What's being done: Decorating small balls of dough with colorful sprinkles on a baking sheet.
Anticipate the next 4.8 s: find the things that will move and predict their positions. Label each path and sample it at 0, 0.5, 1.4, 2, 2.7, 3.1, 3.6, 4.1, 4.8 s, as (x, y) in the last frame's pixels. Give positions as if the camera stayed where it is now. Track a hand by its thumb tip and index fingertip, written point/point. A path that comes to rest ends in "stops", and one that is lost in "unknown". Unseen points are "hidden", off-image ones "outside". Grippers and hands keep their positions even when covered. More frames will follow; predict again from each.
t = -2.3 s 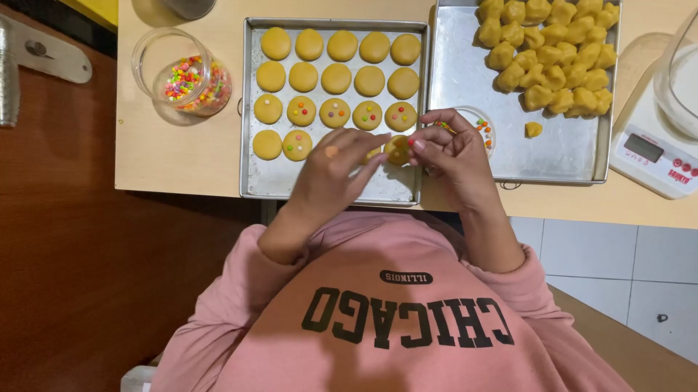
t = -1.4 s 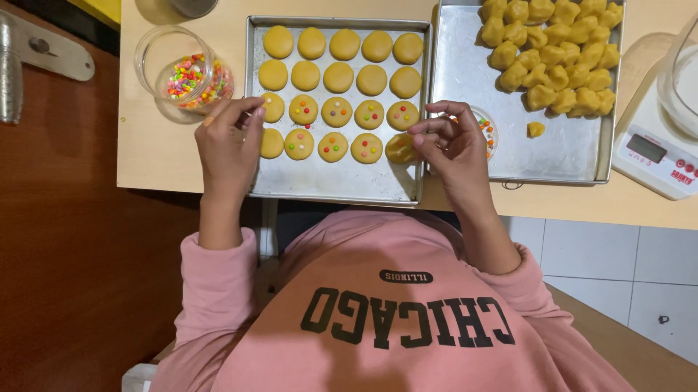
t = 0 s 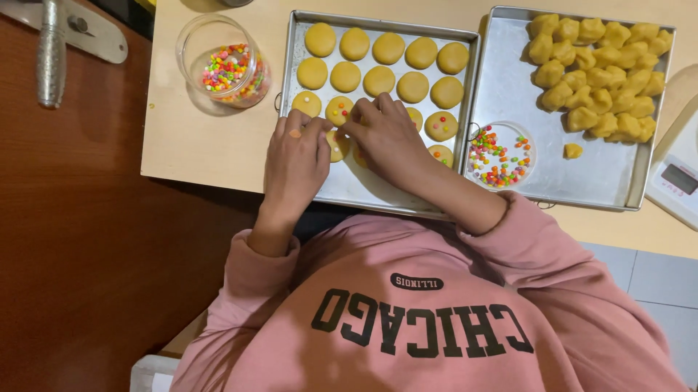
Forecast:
red sprinkle: hidden hidden hidden hidden hidden hidden hidden (354, 149) (329, 127)
left hand: (319, 135)/(328, 127) (314, 134)/(324, 128) (315, 139)/(325, 133) (311, 138)/(321, 133) (311, 138)/(321, 132) (311, 138)/(321, 133) (319, 138)/(327, 129) (350, 149)/(353, 145) (301, 105)/(298, 103)
right hand: (360, 139)/(350, 137) (359, 134)/(347, 135) (357, 130)/(355, 129) (358, 130)/(355, 128) (363, 132)/(359, 130) (361, 131)/(362, 122) (360, 126)/(360, 124) (357, 149)/(358, 145) (431, 141)/(423, 134)

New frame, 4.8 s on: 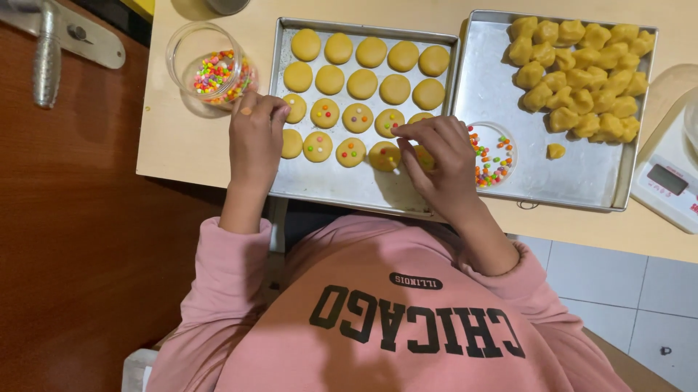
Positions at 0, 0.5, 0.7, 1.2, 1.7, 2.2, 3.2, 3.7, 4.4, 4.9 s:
red sprinkle: (308, 127) (294, 114) (288, 110) stops
left hand: (284, 107)/(281, 105) (283, 111)/(284, 106) (279, 114)/(284, 107) (274, 121)/(285, 111) (275, 123)/(287, 112) (360, 143)/(373, 138) (325, 119)/(325, 122) (290, 107)/(292, 105) (285, 117)/(291, 109) (285, 121)/(294, 114)
right hand: (404, 140)/(393, 132) (417, 141)/(407, 132) (424, 140)/(416, 129) (492, 118)/(487, 103) (494, 138)/(489, 128) (476, 142)/(477, 142) (430, 152)/(424, 134) (437, 153)/(432, 134) (441, 150)/(437, 134) (480, 135)/(478, 116)

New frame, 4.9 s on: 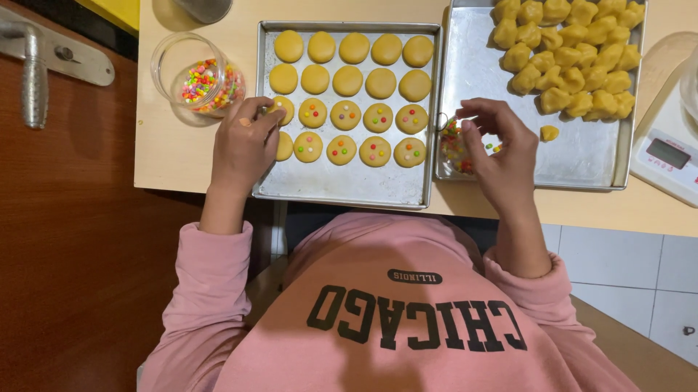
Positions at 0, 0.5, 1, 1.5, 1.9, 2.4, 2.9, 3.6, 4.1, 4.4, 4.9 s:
green sprinkle: hidden hidden hidden hidden hidden (483, 127) (475, 127) (367, 135) (303, 140) (269, 143) (268, 140)
left hand: (273, 123)/(281, 115) (298, 120)/(310, 113) (412, 151)/(434, 146) (445, 141)/(454, 126) (467, 139)/(475, 120) (476, 138)/(480, 119) (467, 133)/(474, 125) (263, 154)/(265, 147) (265, 149)/(269, 144) stops
right hand: (466, 121)/(462, 102) (460, 137)/(460, 124) (446, 144)/(448, 130) (470, 137)/(472, 128) (485, 132)/(487, 122) (490, 125)/(494, 118) (478, 127)/(485, 120) (395, 140)/(395, 131) (412, 136)/(414, 126) (415, 136)/(417, 126) (417, 137)/(421, 126)

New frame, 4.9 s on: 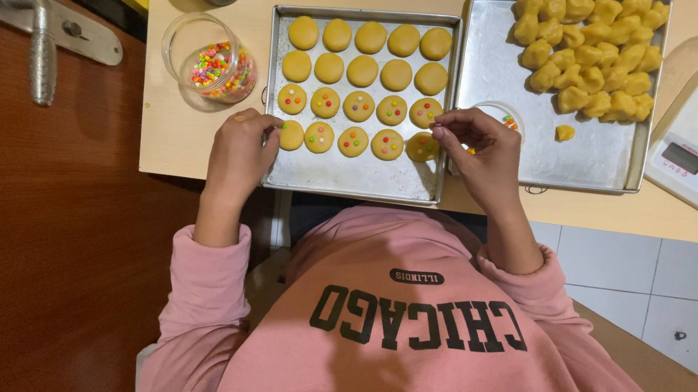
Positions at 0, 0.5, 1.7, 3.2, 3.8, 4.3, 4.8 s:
purple sprinkle: hidden hidden hidden (410, 150) hidden hidden (293, 135)
left hand: (273, 134)/(280, 126) (273, 135)/(280, 129) (276, 137)/(282, 131) (408, 151)/(406, 146) (291, 129)/(291, 124) (289, 135)/(292, 129) (278, 144)/(289, 134)
right hand: (435, 129)/(439, 118) (436, 129)/(437, 118) (437, 131)/(440, 119) (413, 153)/(408, 146) (412, 149)/(410, 140) (416, 147)/(411, 140) (419, 145)/(415, 139)

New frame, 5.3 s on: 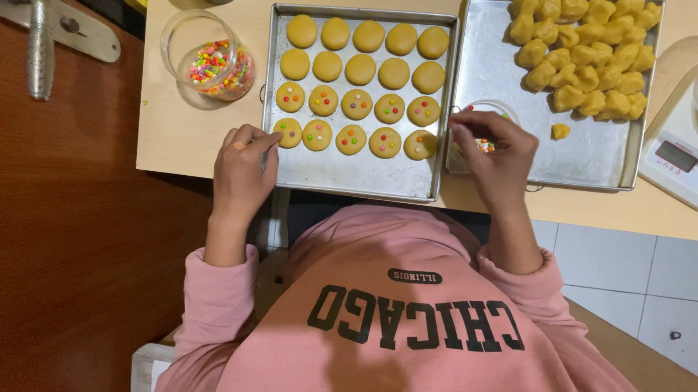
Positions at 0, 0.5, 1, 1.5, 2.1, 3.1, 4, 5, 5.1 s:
pink sprinkle: hidden hidden hidden (477, 122) (476, 121) (409, 77) hidden hidden hidden
left hand: (270, 146)/(279, 136) (360, 145)/(373, 140) (452, 141)/(458, 125) (472, 131)/(472, 120) (475, 126)/(473, 121) (408, 81)/(410, 79) (424, 62)/(430, 66) (414, 73)/(429, 72) (413, 72)/(422, 80)
right hand: (457, 126)/(455, 118) (483, 154)/(476, 134) (482, 140)/(473, 133) (481, 130)/(482, 120) (485, 128)/(485, 114) (481, 123)/(494, 105) (478, 120)/(488, 105) stops

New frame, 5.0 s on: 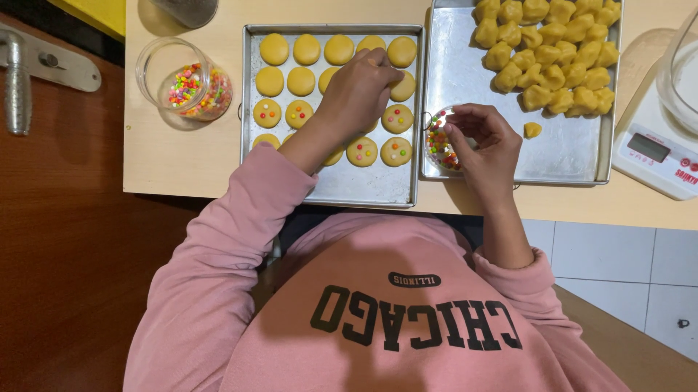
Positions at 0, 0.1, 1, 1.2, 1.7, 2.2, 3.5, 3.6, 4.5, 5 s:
left hand: (385, 82)/(401, 80) (385, 81)/(395, 88) (438, 127)/(443, 122) (433, 127)/(435, 117) (374, 85)/(385, 74) (341, 101)/(354, 93) (339, 106)/(351, 98) (338, 106)/(350, 98) (345, 112)/(358, 105) (350, 118)/(364, 112)
right hand: (446, 125)/(455, 111) (446, 125)/(455, 111) (445, 123)/(460, 106) (433, 124)/(449, 98) (400, 80)/(393, 42) (407, 88)/(377, 54) (400, 76)/(379, 43) (399, 71)/(388, 32) (407, 75)/(407, 47) (486, 127)/(474, 112)

